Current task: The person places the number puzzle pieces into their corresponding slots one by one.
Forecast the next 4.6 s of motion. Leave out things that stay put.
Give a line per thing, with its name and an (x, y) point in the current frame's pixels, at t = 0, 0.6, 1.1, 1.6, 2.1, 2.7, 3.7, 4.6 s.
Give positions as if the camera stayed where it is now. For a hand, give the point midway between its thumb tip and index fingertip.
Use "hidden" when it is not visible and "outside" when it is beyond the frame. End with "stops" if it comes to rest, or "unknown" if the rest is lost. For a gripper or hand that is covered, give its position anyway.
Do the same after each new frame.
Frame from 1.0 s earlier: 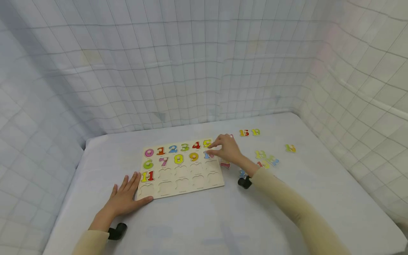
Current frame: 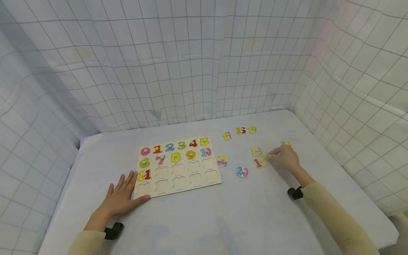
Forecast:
green and blue number 12 puzzle piece: (269, 157) (269, 155) (249, 146) (195, 157) (163, 171) stops
right hand: (262, 156) (263, 155) (242, 146) (188, 157) (157, 170) (153, 172) (218, 131) (250, 150)

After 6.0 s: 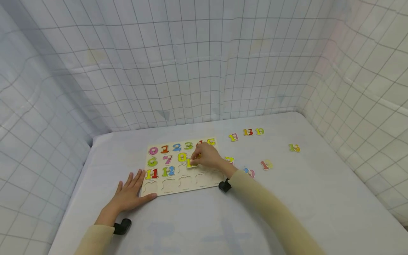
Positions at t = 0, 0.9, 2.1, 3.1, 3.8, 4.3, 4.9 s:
yellow and green number 13 puzzle piece: (191, 163) (183, 169) stops
pink and yellow number 14 puzzle piece: (229, 160) (229, 160) (228, 162) (228, 162) (208, 164) (198, 166) (198, 166)
right hand: (185, 163) (176, 169) (222, 160) (222, 161) (202, 164) (193, 166) (193, 164)

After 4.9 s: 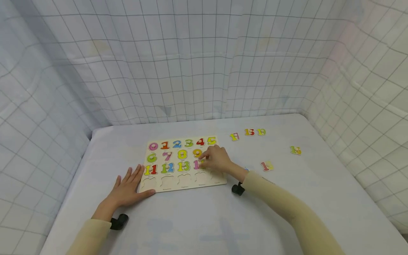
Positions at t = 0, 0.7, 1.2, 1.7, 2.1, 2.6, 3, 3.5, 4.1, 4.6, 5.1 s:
yellow and red number 15 puzzle piece: (249, 132) (249, 132) (249, 132) (249, 132) (249, 132) (248, 131) (247, 131) (221, 147) (213, 162) stops
right hand: (193, 163) (244, 144) (269, 146) (257, 138) (244, 131) (244, 132) (241, 131) (216, 147) (209, 162) (209, 163) (234, 146)

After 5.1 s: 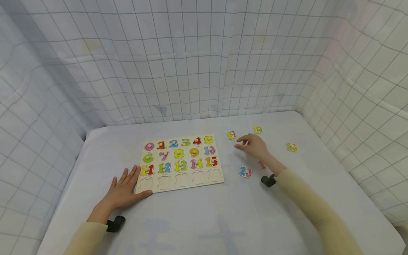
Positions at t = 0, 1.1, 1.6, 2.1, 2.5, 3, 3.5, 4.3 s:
green and orange number 16 puzzle piece: (291, 147) (290, 146) (289, 146) (249, 137) (191, 155) (147, 182) (143, 184) (143, 185)
right hand: (230, 145) (285, 146) (284, 146) (243, 138) (184, 155) (141, 182) (138, 185) (138, 186)

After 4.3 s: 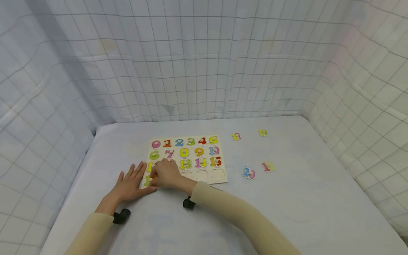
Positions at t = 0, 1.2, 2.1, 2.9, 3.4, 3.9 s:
yellow and pink number 17 puzzle piece: (236, 137) (236, 137) (236, 137) (216, 142) (181, 164) (168, 178)
right hand: (144, 181) (227, 134) (231, 136) (208, 142) (174, 164) (161, 177)

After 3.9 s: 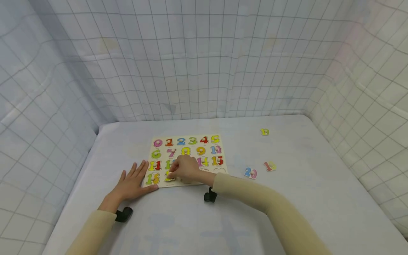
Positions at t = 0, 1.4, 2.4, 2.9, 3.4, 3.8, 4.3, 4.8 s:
red and green number 18 puzzle piece: (270, 166) (270, 166) (269, 165) (268, 165) (241, 158) (206, 164) (186, 175) (186, 176)
right hand: (163, 175) (234, 146) (262, 164) (262, 164) (234, 158) (200, 164) (179, 176) (180, 176)

